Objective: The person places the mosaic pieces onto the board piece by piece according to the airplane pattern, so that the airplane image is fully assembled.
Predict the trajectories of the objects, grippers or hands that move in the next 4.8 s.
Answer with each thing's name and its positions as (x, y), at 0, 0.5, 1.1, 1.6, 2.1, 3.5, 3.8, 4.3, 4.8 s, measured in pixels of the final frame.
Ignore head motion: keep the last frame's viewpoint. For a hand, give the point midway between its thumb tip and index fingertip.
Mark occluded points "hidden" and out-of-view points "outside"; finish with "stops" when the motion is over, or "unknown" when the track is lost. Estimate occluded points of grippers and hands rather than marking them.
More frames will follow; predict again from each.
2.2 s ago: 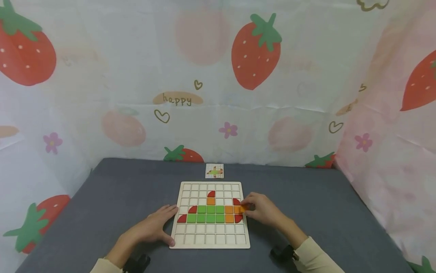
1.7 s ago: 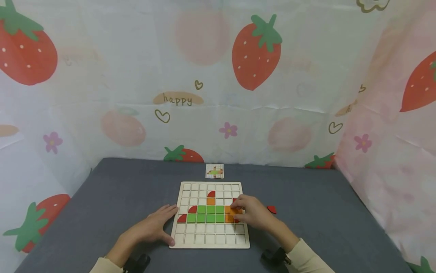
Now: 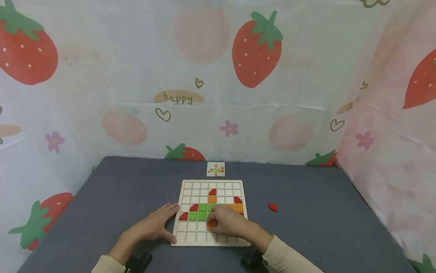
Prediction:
right hand: (208, 221) (207, 221) (212, 218) (236, 201) (255, 196) (265, 204) stops

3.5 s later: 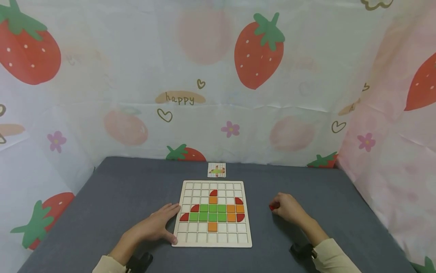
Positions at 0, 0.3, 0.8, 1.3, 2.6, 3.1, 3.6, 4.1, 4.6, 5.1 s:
red quarter-circle mosaic tile: (274, 206) (274, 206) (273, 206) (274, 206) (258, 212) (242, 218) (227, 225) (215, 232) (213, 235) (213, 236)
right hand: (266, 205) (266, 204) (266, 205) (266, 205) (250, 209) (236, 214) (223, 221) (211, 228) (208, 232) (209, 232)

